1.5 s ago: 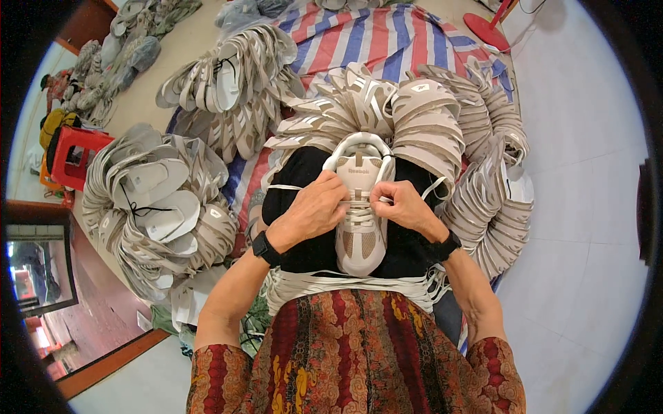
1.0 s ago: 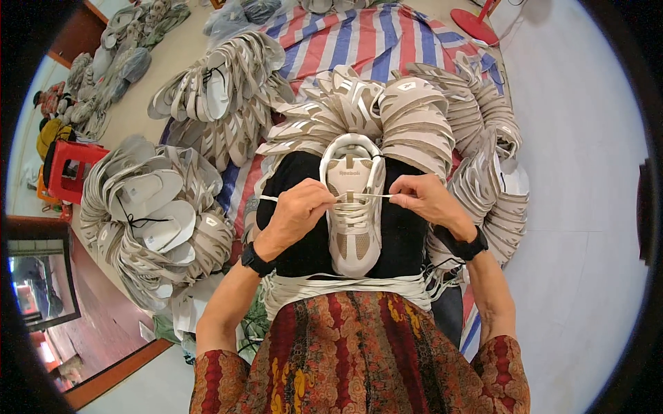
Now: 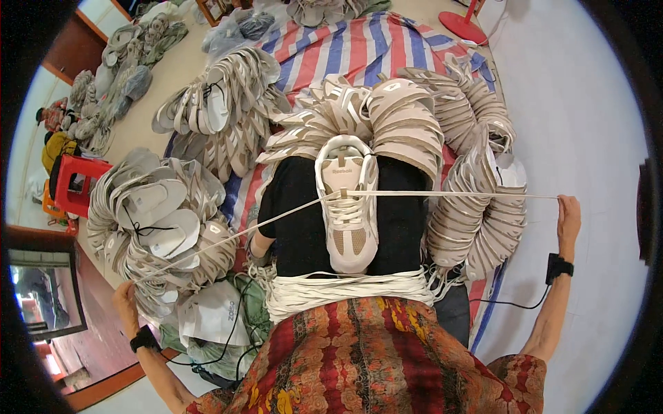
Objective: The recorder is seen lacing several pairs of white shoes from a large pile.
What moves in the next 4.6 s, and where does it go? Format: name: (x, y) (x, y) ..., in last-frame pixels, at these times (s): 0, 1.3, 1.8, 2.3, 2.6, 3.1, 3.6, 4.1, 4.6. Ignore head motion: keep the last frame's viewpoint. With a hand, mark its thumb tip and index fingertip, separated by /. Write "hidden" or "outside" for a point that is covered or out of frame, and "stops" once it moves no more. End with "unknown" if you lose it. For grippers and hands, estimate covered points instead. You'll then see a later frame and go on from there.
left hand: (132, 288)/(131, 283) (351, 174)/(356, 178) (357, 180)/(361, 179) (357, 178)/(361, 179) (359, 181)/(359, 183) (354, 176)/(354, 176) (360, 177)/(362, 177) (308, 172)/(312, 170) (325, 199)/(327, 202)
right hand: (561, 199)/(562, 194) (372, 191)/(372, 195) (374, 188)/(376, 195) (373, 191)/(376, 192) (368, 190)/(370, 195) (366, 191)/(366, 196) (367, 192)/(367, 196) (358, 171)/(359, 165) (340, 190)/(337, 185)

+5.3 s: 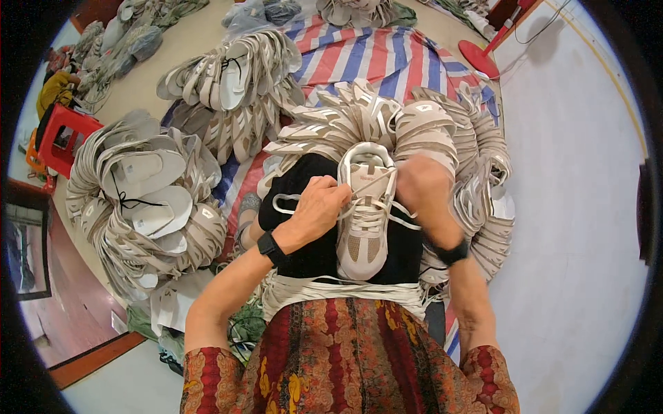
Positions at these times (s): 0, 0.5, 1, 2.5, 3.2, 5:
left hand: (343, 198)/(344, 194) (323, 209)/(326, 212) (338, 213)/(338, 205) (373, 194)/(373, 191) (313, 165)/(315, 162) (336, 189)/(330, 189)
right hand: (412, 175)/(416, 172) (403, 186)/(401, 174) (392, 184)/(386, 168) (390, 203)/(392, 184) (394, 196)/(390, 179) (401, 196)/(399, 186)

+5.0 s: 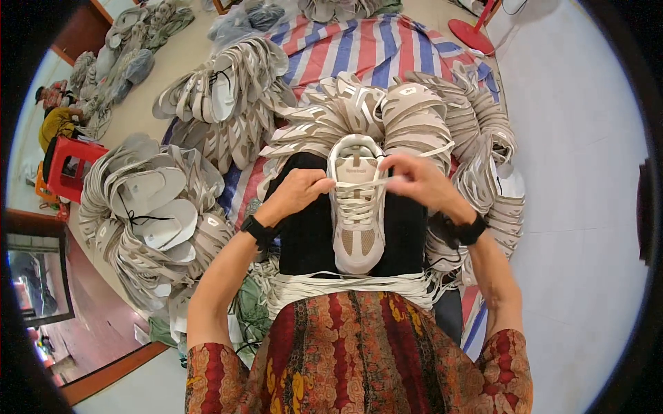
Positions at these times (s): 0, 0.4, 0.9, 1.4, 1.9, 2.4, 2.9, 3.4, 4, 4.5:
left hand: (326, 185)/(321, 186) (217, 215)/(217, 216) (158, 239)/(157, 236) (237, 157)/(240, 148) (359, 163)/(364, 165) (355, 167)/(358, 166) (324, 188)/(326, 192) (331, 184)/(330, 183) (329, 195)/(326, 191) (354, 164)/(354, 158)
right hand: (390, 185)/(387, 174) (514, 162)/(514, 161) (580, 218)/(582, 211) (403, 194)/(398, 182) (385, 189)/(381, 189) (381, 184)/(382, 183) (347, 185)/(345, 180) (346, 187)/(341, 181) (482, 150)/(490, 148) (375, 182)/(375, 171)

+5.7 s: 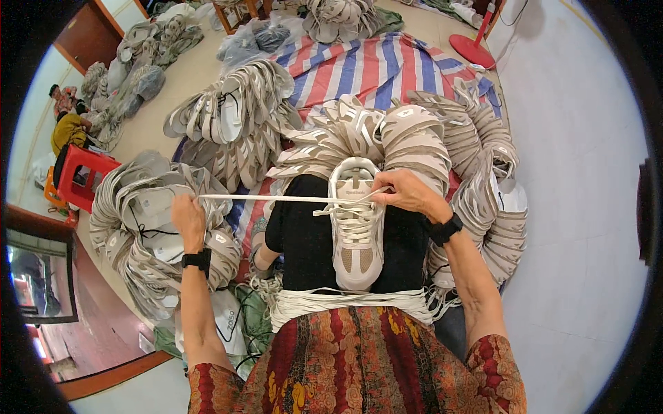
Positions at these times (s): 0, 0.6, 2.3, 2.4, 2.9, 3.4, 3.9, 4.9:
left hand: (198, 200)/(195, 201) (312, 204)/(315, 201) (371, 191)/(374, 191) (371, 191)/(374, 191) (326, 199)/(327, 206) (332, 199)/(329, 197) (329, 200)/(322, 198) (325, 180)/(325, 178)
right hand: (375, 198)/(377, 191) (462, 199)/(463, 196) (380, 199)/(384, 197) (381, 199)/(384, 198) (344, 193)/(344, 189) (343, 200)/(341, 196) (428, 159)/(433, 157) (386, 199)/(386, 197)

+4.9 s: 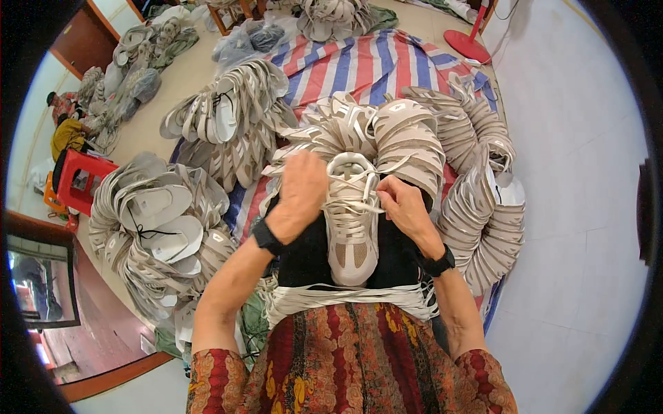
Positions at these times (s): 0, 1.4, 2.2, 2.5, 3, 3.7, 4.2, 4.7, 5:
white and beige sneaker upper: (352, 220) (351, 220) (348, 217) (346, 228) (359, 214) (381, 173) (403, 180) (408, 166) (410, 147)
flat white shoelace: (349, 213) (350, 212) (363, 210) hidden hidden hidden hidden hidden hidden
nested stack of sneaker uppers: (409, 144) (409, 144) (409, 144) (409, 143) (398, 121) (372, 102) (376, 115) (384, 114) (375, 103)
left hand: (318, 176)/(318, 174) (320, 225)/(322, 220) (326, 121)/(327, 95) (403, 179)/(434, 155) (380, 133)/(415, 119) (351, 111)/(372, 89) (362, 134)/(378, 109) (334, 179)/(344, 163) (327, 168)/(343, 155)
right hand: (379, 193)/(380, 191) (372, 226)/(377, 218) (347, 165)/(353, 174) (328, 192)/(336, 193) (359, 195)/(369, 200) (389, 141)/(393, 138) (420, 156)/(419, 152) (431, 137)/(427, 145) (433, 117)/(424, 124)

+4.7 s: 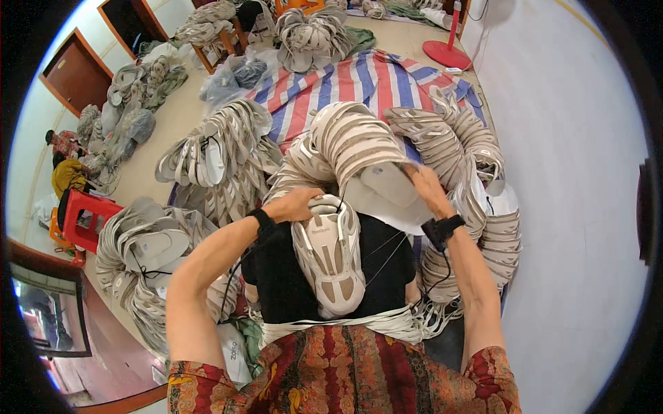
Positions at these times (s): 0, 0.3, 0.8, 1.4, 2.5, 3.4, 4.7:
white and beige sneaker upper: (387, 195) (386, 176) (389, 190) (391, 196) stops
nested stack of sneaker uppers: (358, 145) (348, 136) (355, 144) (360, 146) stops
flat white shoelace: hidden hidden hidden hidden (402, 287) (361, 282) (377, 260)
left hand: (315, 216)/(325, 198) (306, 207)/(321, 192) (306, 209)/(321, 191) (266, 238)/(270, 233) (299, 336)/(300, 337) (317, 307)/(322, 314) (322, 218)/(314, 192)
right hand: (407, 162)/(405, 169) (406, 142)/(399, 149) (410, 160)/(406, 164) (376, 315)/(376, 309) (515, 209)/(515, 205) (410, 253)/(412, 254) (359, 235)/(362, 240)

